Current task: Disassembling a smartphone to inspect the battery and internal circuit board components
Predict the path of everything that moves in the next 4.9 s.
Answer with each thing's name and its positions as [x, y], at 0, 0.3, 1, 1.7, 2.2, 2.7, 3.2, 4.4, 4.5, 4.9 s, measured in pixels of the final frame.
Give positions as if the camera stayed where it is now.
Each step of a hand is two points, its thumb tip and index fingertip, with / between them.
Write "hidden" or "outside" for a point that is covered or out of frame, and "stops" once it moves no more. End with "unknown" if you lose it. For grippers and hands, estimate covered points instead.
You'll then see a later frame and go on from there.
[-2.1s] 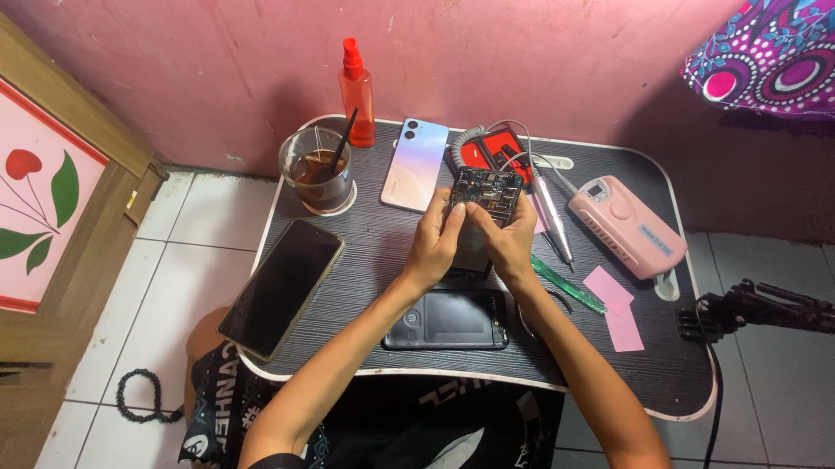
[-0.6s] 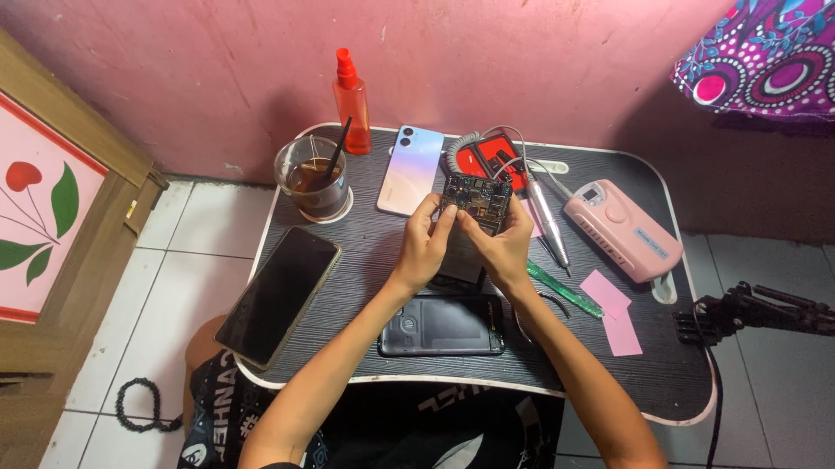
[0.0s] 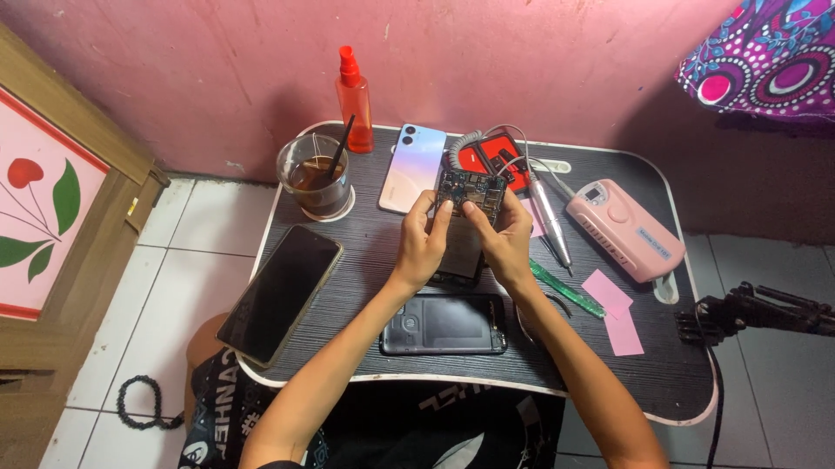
left hand: [451, 199]/[456, 211] [452, 200]/[456, 212] [450, 196]/[456, 210] [448, 197]/[455, 210] [450, 199]/[456, 216] [447, 196]/[456, 207] [447, 199]/[456, 210] [439, 193]/[450, 193] [440, 195]/[452, 197] [432, 202]/[452, 205]
right hand: [461, 201]/[469, 191] [461, 199]/[470, 191] [457, 202]/[472, 184] [468, 201]/[475, 187] [474, 202]/[480, 200] [468, 200]/[472, 192] [457, 204]/[472, 191] [442, 216]/[461, 188] [447, 213]/[464, 191] [452, 206]/[470, 191]

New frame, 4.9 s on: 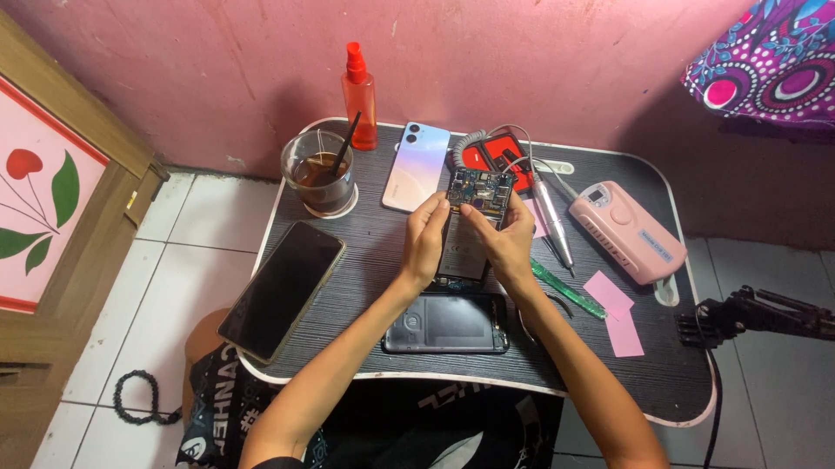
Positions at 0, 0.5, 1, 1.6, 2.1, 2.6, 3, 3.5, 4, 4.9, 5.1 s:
opened smartphone with exposed battery and circuit board: [470, 229] [476, 224] [480, 221] [483, 223] [482, 224] [463, 219] [437, 204] [438, 204] [436, 207] stops
left hand: [436, 200]/[456, 203] [446, 201]/[466, 203] [444, 205]/[468, 197] [451, 207]/[472, 198] [453, 205]/[474, 200] [432, 193]/[449, 191] [400, 176]/[418, 176] [420, 188]/[421, 177] [433, 180]/[423, 176] [426, 172]/[424, 178] [426, 172]/[424, 178]
right hand: [457, 205]/[475, 190] [456, 209]/[478, 191] [458, 211]/[485, 184] [464, 210]/[490, 185] [463, 206]/[491, 181] [444, 216]/[468, 180] [442, 229]/[452, 199] [443, 228]/[452, 200] [442, 233]/[449, 204] stops

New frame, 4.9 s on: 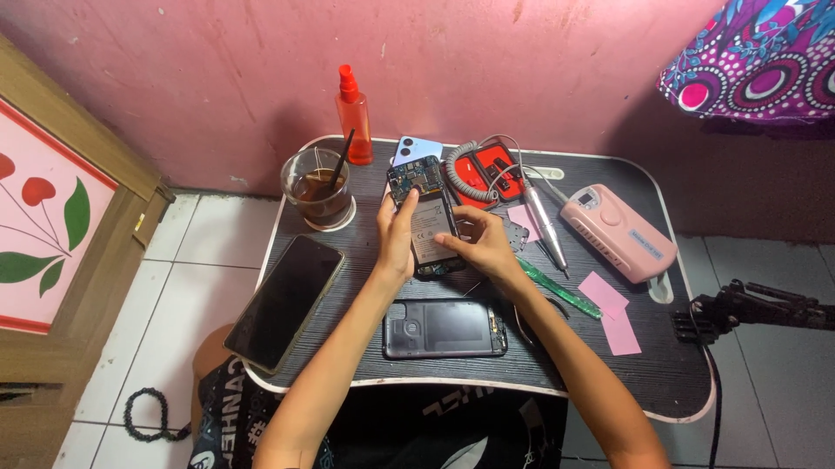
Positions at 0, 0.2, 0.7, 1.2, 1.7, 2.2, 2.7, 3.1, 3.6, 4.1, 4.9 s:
opened smartphone with exposed battery and circuit board: [425, 218] [426, 218] [425, 218] [439, 205] [420, 199] [416, 197] [421, 199] [404, 194] [407, 193] [413, 198] [423, 214]
small black motherboard cover plate: [515, 234] [515, 234] [515, 234] [515, 234] [515, 234] [515, 234] [485, 216] [494, 220] [514, 196] [509, 191] [474, 170]
left hand: [417, 183]/[417, 189] [417, 182]/[416, 188] [416, 185]/[418, 188] [442, 207]/[430, 184] [417, 200]/[411, 177] [411, 201]/[406, 179] [416, 200]/[411, 175] [396, 198]/[394, 178] [399, 200]/[397, 179] [399, 192]/[404, 176] [401, 193]/[424, 196]
right hand: [432, 241]/[438, 213] [431, 241]/[436, 214] [430, 240]/[435, 214] [446, 211]/[448, 194] [509, 202]/[505, 187] [508, 251]/[505, 223] [506, 248]/[505, 217] [511, 248]/[512, 207] [550, 196]/[558, 184] [541, 199]/[548, 185] [508, 181]/[516, 166]

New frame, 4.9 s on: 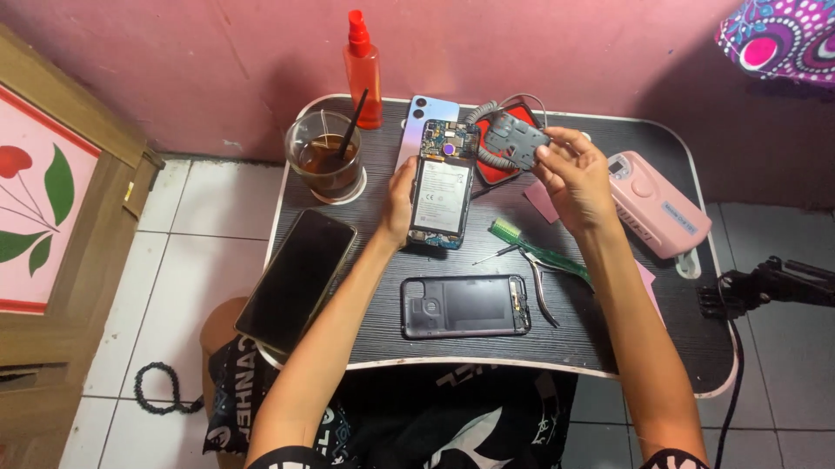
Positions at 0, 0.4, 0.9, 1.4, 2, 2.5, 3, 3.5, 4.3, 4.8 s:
small black motherboard cover plate: [515, 141] [455, 137] [450, 140] [444, 142] [443, 142] [443, 143] [447, 146] [451, 149] [454, 152] [453, 156]
left hand: [418, 161]/[443, 165] [423, 157]/[449, 164] [417, 156]/[436, 173] [421, 153]/[433, 176] [421, 151]/[429, 174] [426, 154]/[432, 179] [431, 156]/[436, 181] [431, 153]/[434, 179] stops
right hand: [538, 148]/[547, 131] [476, 139]/[485, 114] [471, 144]/[478, 119] [465, 146]/[471, 120] [463, 144]/[470, 117] [464, 145]/[470, 119] [465, 147]/[474, 120] [470, 153]/[478, 131] [462, 155]/[479, 135] [455, 160]/[467, 131]

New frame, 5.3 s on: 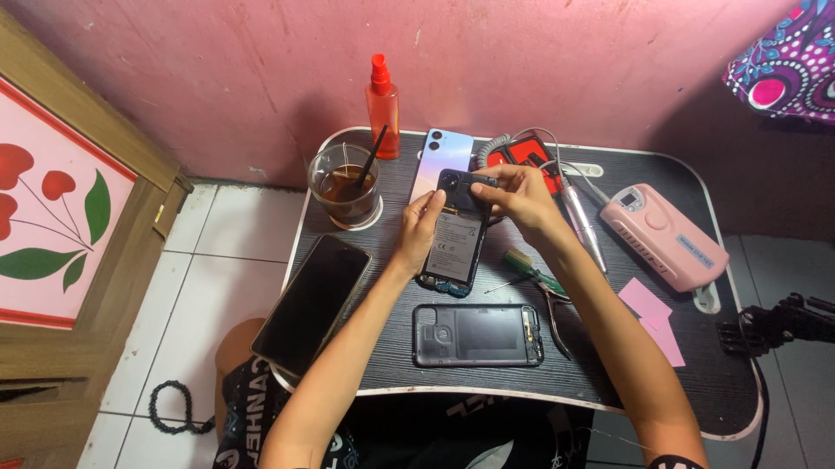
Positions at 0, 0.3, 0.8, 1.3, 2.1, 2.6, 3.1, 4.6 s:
opened smartphone with exposed battery and circuit board: [458, 232] [457, 231] [456, 233] [457, 232] [455, 234] [455, 237] [456, 240] [461, 260]
small black motherboard cover plate: [466, 190] [465, 190] [465, 190] [465, 191] [464, 193] [466, 195] [471, 200] [488, 223]
left hand: [450, 186]/[449, 214] [449, 187]/[450, 213] [452, 190]/[449, 215] [454, 188]/[451, 215] [460, 191]/[461, 202] [465, 194]/[468, 206] [474, 201]/[475, 211] [485, 219]/[479, 227]
right hand: [466, 189]/[469, 176] [465, 186]/[468, 174] [462, 210]/[469, 194] [463, 205]/[468, 193] [460, 194]/[460, 190] [469, 189]/[466, 193] [467, 187]/[464, 193] [473, 194]/[476, 206]

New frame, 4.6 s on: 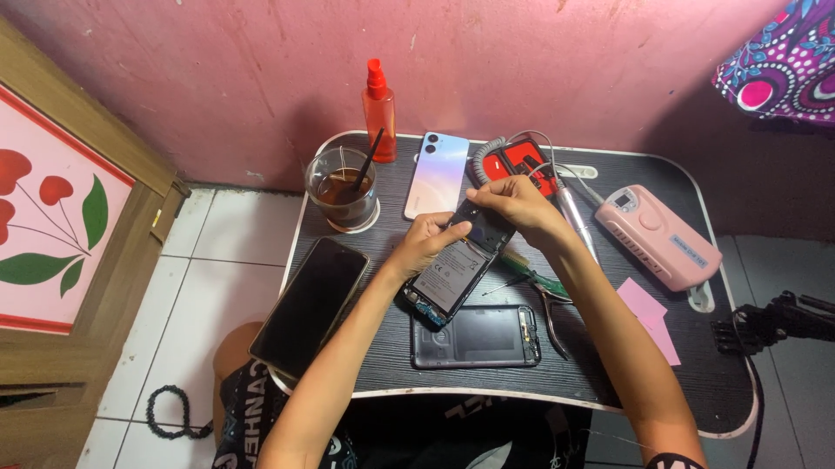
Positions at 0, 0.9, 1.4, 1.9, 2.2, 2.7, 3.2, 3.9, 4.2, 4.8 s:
left hand: [481, 222]/[475, 229] [477, 231]/[474, 235] [468, 233]/[465, 236] [474, 225]/[471, 232] [478, 223]/[471, 231] [476, 219]/[470, 228] [479, 224]/[471, 235] [475, 221]/[467, 184] stops
right hand: [469, 197]/[472, 208] [467, 205]/[474, 214] [461, 211]/[471, 217] [463, 199]/[470, 211] [463, 195]/[468, 210] [465, 194]/[465, 207] [470, 195]/[470, 202] stops

